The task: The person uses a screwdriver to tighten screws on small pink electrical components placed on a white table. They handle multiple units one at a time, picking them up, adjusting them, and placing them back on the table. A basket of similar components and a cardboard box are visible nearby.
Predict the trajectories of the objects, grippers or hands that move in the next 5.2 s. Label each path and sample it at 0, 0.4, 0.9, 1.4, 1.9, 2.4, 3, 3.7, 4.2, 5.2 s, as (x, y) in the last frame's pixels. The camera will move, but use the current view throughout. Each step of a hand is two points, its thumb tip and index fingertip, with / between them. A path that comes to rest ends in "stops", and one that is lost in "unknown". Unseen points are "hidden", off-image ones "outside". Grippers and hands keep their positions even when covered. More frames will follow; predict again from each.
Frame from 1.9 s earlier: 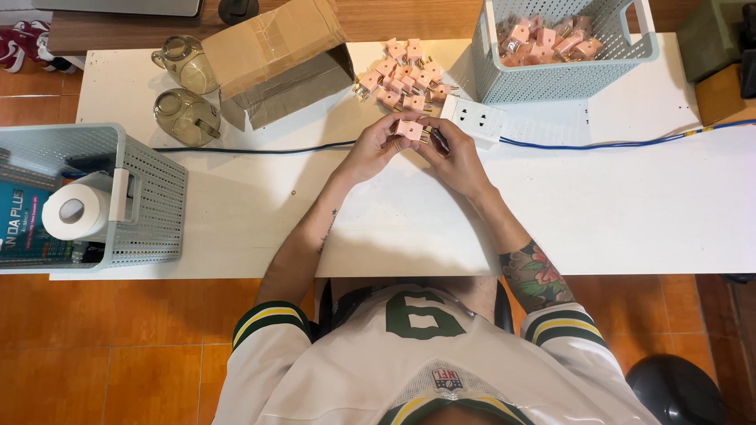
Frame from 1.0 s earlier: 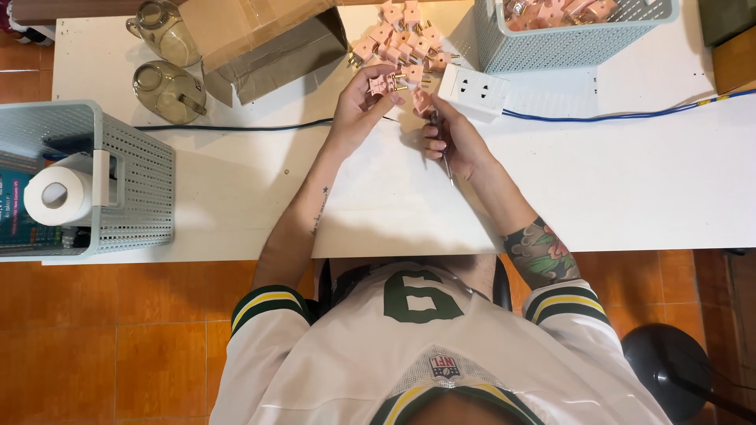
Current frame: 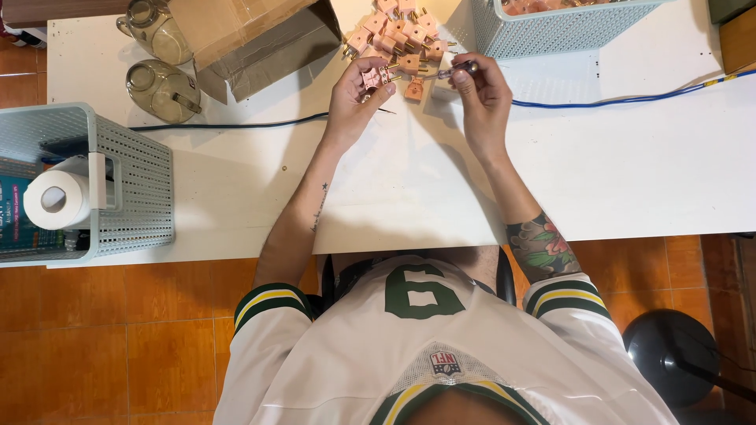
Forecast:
pink plug body with brass pins: (374, 78) (378, 81) (385, 92) (387, 93) (385, 93) (384, 93) (386, 94) (400, 106) (396, 101) (390, 96)
small clear-handled screwdriver: (439, 74) (435, 78) (433, 97) (433, 98) (432, 100) (430, 100) (431, 101) (427, 106) (426, 102) (423, 99)
left hand: (393, 85)/(386, 65) (396, 88)/(387, 68) (405, 101)/(398, 83) (406, 102)/(401, 83) (405, 101)/(398, 82) (404, 99)/(397, 83) (406, 101)/(399, 82) (415, 117)/(411, 95) (412, 110)/(409, 89) (408, 104)/(405, 84)
right hand: (458, 71)/(458, 61) (436, 83)/(435, 74) (448, 106)/(447, 92) (450, 107)/(443, 95) (452, 109)/(444, 93) (433, 107)/(436, 90) (431, 105)/(440, 97) (430, 110)/(431, 91) (440, 105)/(434, 96) (449, 107)/(447, 103)

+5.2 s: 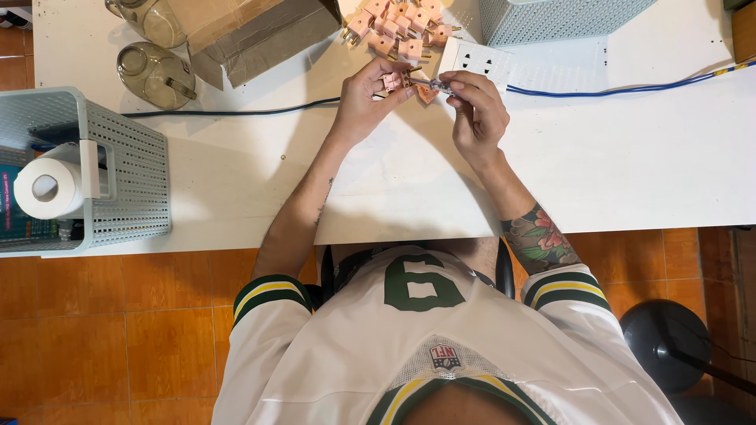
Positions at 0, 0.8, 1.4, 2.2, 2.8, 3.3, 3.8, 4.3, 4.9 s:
pink plug body with brass pins: (395, 81) (402, 90) (406, 96) (409, 98) (411, 104) (412, 113) stops
small clear-handled screwdriver: (430, 84) (431, 89) (437, 91) (442, 89) (438, 94) (434, 97) stops
left hand: (413, 89)/(410, 69) (421, 99)/(416, 81) (423, 108)/(420, 86) (425, 111)/(422, 89) (426, 120)/(425, 93) (428, 126)/(423, 111) (422, 136)/(416, 121) stops
right hand: (457, 93)/(455, 88) (442, 95)/(437, 86) (446, 93)/(442, 75) (457, 90)/(449, 66) (446, 95)/(443, 74) (434, 98)/(432, 77) (424, 97)/(422, 74) (421, 98)/(419, 80) (427, 98)/(422, 76)

